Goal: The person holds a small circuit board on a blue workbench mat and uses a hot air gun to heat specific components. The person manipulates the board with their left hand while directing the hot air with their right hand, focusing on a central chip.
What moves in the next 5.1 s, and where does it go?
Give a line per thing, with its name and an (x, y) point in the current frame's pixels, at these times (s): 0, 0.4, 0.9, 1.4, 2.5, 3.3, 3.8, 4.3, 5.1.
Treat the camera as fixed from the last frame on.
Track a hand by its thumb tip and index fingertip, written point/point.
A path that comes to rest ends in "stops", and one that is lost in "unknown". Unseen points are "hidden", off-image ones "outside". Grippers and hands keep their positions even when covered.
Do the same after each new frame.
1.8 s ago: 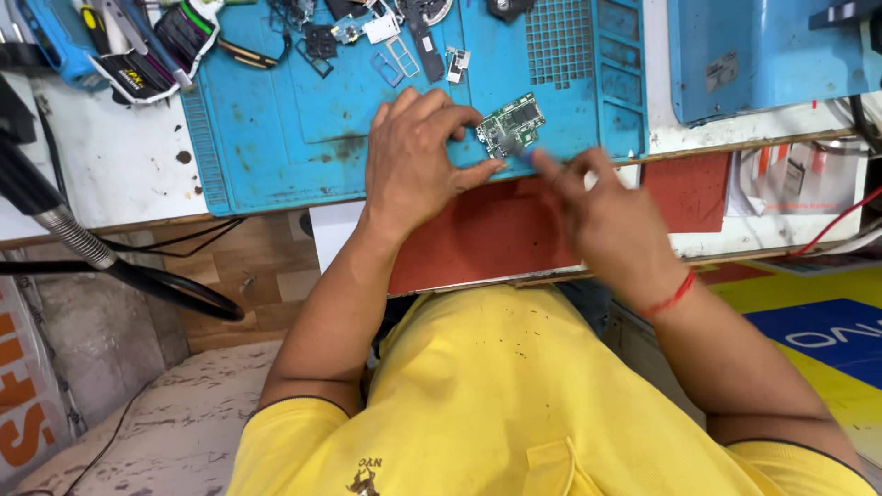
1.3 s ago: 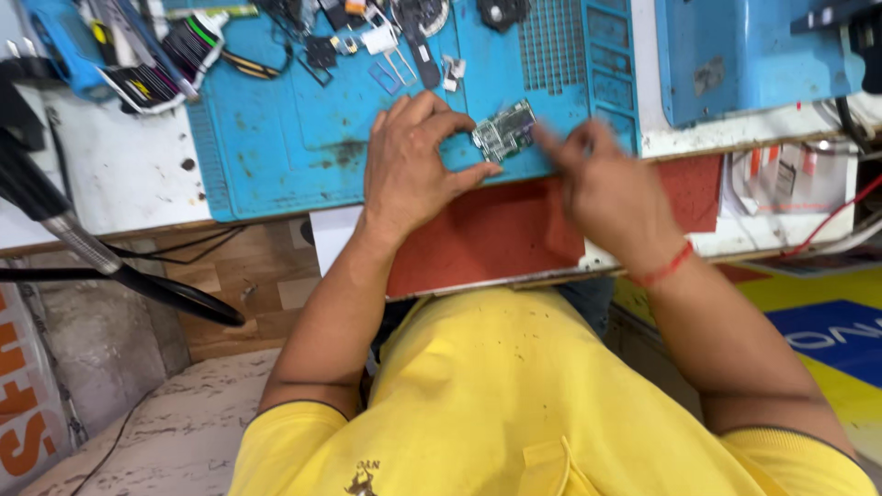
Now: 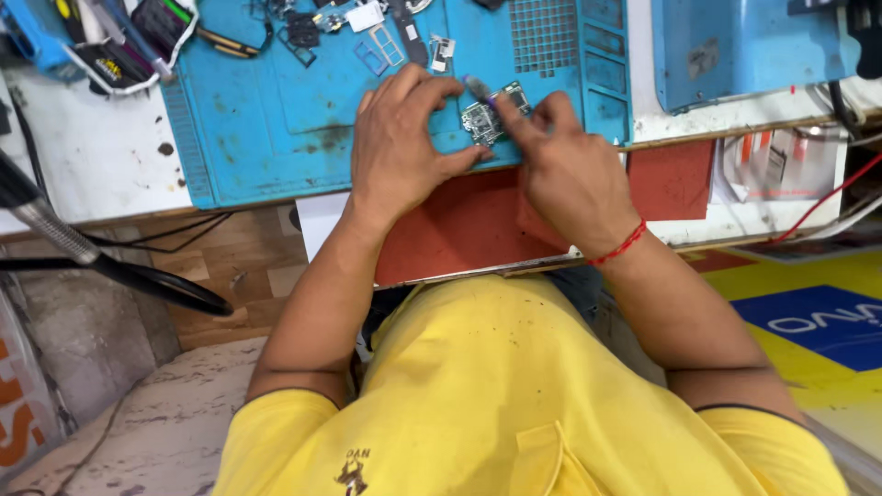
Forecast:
purple and white toothbrush: (513, 118) (543, 125) (546, 117) (553, 123) (535, 150) (553, 153) (526, 155) (523, 158) (573, 50)
left hand: (489, 163)/(463, 108) (483, 161)/(460, 116) (486, 161)/(464, 117) (487, 154)/(463, 110) (484, 160)/(460, 120) (486, 159)/(463, 119) (487, 157)/(466, 111) (487, 159)/(467, 116) (123, 124)/(159, 94)
right hand: (538, 167)/(506, 122) (564, 169)/(523, 130) (543, 165)/(514, 119) (543, 164)/(520, 116) (545, 164)/(515, 116) (549, 181)/(529, 136) (554, 168)/(525, 134) (557, 169)/(519, 130) (514, 228)/(499, 218)

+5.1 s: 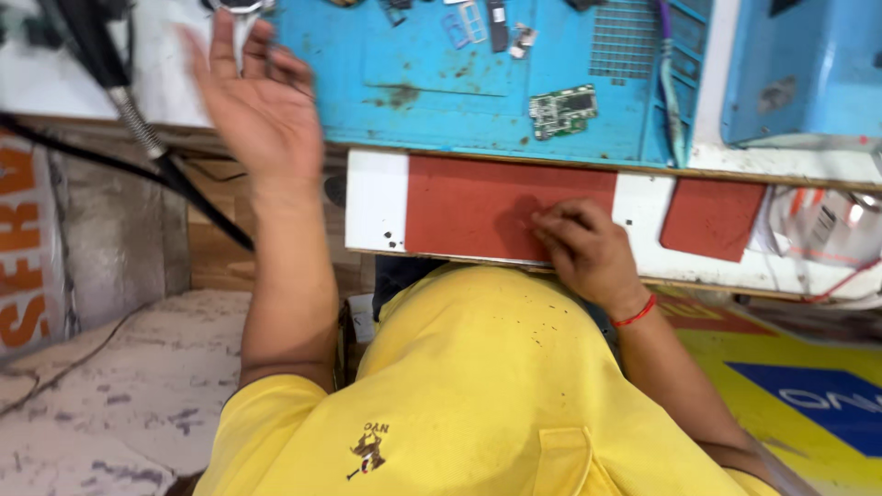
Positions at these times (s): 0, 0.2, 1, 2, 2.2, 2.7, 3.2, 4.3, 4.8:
small green circuit board: (562, 112) (562, 112) (562, 112) (551, 104) (552, 102) (545, 108) (542, 99) stops
black hot air gun with hose: (91, 36) (91, 81) (464, 235) (418, 86) (403, 82) (441, 93) (447, 86) (452, 81) (459, 86)
left hand: (200, 49)/(237, 28) (49, 52)/(92, 28) (483, 237)/(477, 179) (485, 79)/(501, 84) (474, 72)/(491, 75) (500, 89)/(513, 83) (495, 91)/(506, 79) (502, 91)/(509, 76) (507, 96)/(513, 79)
right hand: (550, 231)/(538, 218) (525, 248)/(518, 237) (512, 239)/(523, 179) (572, 133)/(574, 78) (580, 129)/(579, 76) (572, 117)/(572, 71) (571, 116)/(579, 71) (570, 111)/(573, 62) (569, 109)/(573, 62)

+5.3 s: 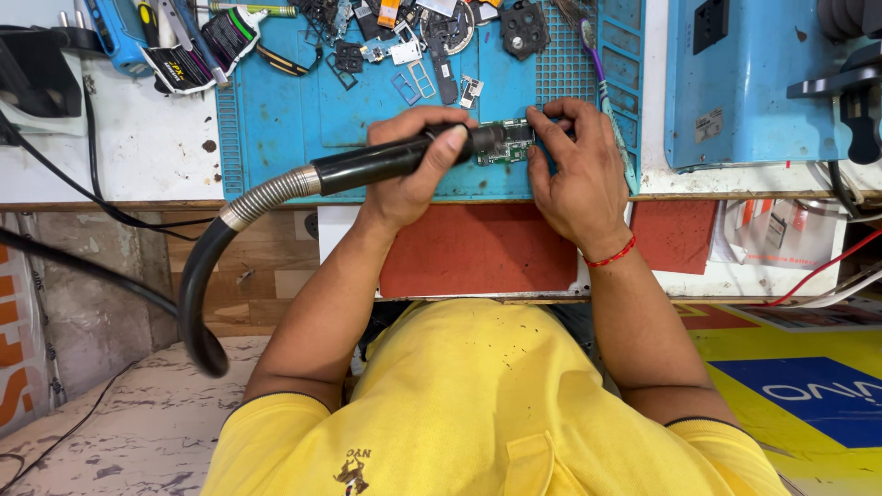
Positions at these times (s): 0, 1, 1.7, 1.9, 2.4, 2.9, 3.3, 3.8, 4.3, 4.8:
left hand: (465, 138)/(470, 121) (444, 129)/(457, 119) (458, 140)/(469, 132) (448, 128)/(460, 123) (454, 130)/(464, 124) (461, 139)/(469, 128) (467, 142)/(475, 128) (468, 143)/(474, 129) (467, 139)/(475, 126) (476, 147)/(480, 129)

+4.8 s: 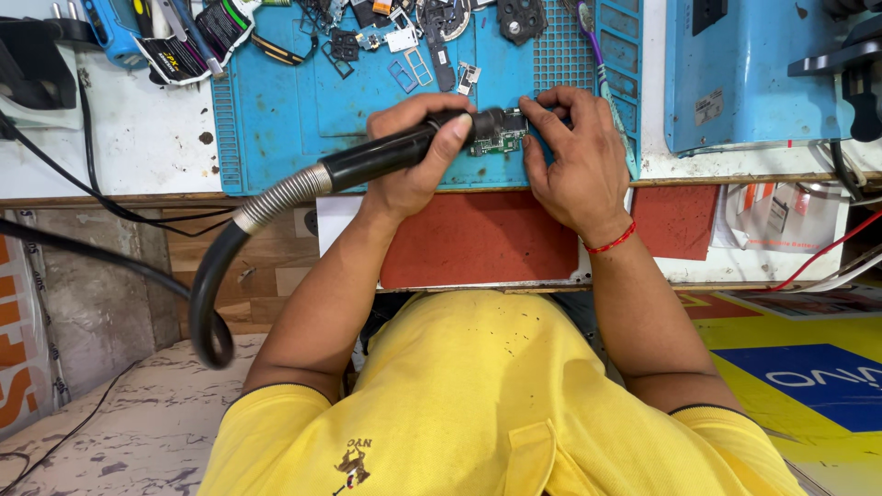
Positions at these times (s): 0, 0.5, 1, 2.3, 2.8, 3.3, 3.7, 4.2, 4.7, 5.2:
black hot air gun with hose: (411, 147) (404, 149) (411, 152) (404, 142) (404, 154) (395, 142) (393, 144) (390, 140) (399, 149) (402, 148)
left hand: (467, 130)/(471, 112) (464, 127)/(469, 110) (465, 130)/(470, 113) (459, 121)/(465, 108) (457, 129)/(468, 117) (457, 122)/(466, 111) (453, 121)/(463, 112) (448, 118)/(460, 107) (455, 120)/(462, 107) (458, 124)/(464, 112)

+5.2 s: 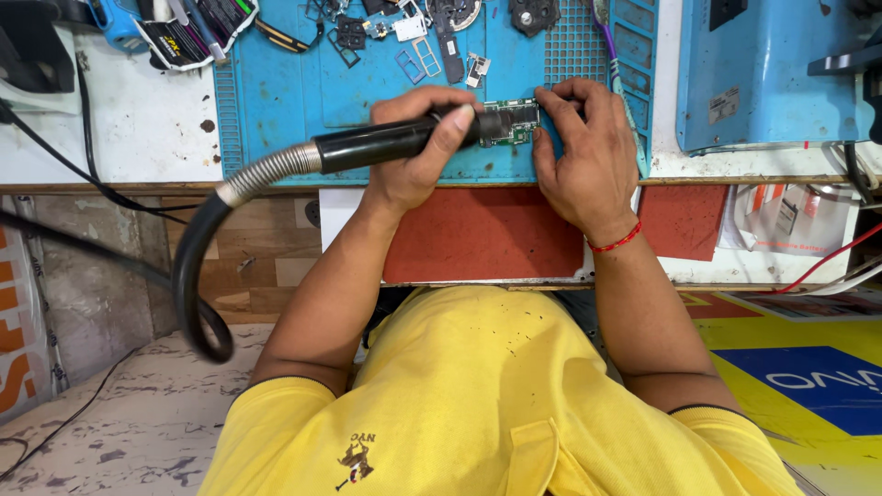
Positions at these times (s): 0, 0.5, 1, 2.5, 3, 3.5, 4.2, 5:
black hot air gun with hose: (409, 139) (406, 138) (401, 137) (404, 131) (403, 135) (396, 130) (401, 132) (396, 123)
left hand: (467, 117)/(473, 104) (464, 114)/(472, 102) (461, 115)/(472, 104) (458, 107)/(469, 96) (455, 106)/(467, 97) (456, 109)/(468, 103) (460, 113)/(474, 105) (448, 98)/(461, 90)

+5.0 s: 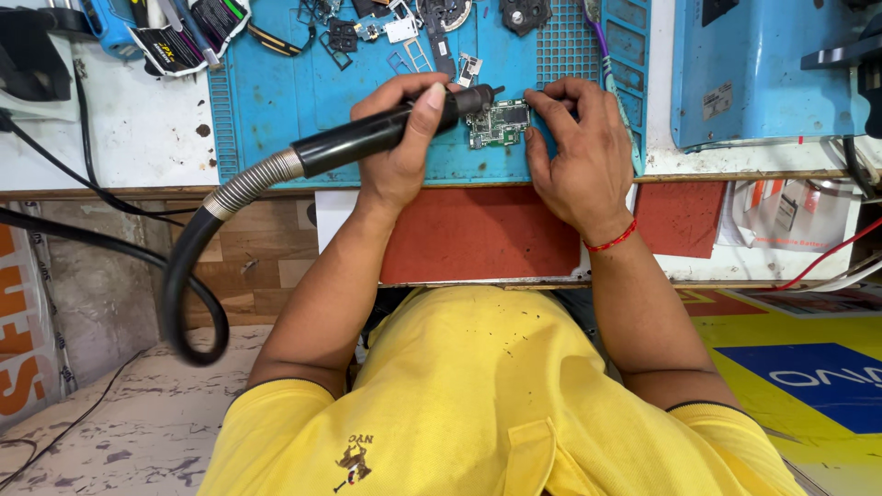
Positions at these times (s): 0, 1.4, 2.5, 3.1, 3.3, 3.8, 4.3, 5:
black hot air gun with hose: (391, 128) (401, 134) (396, 135) (400, 147) (396, 149) (388, 140) (381, 135) (381, 133)
left hand: (442, 103)/(455, 95) (457, 114)/(468, 102) (445, 112)/(456, 103) (451, 118)/(462, 114) (443, 113)/(456, 106) (438, 107)/(449, 104) stops

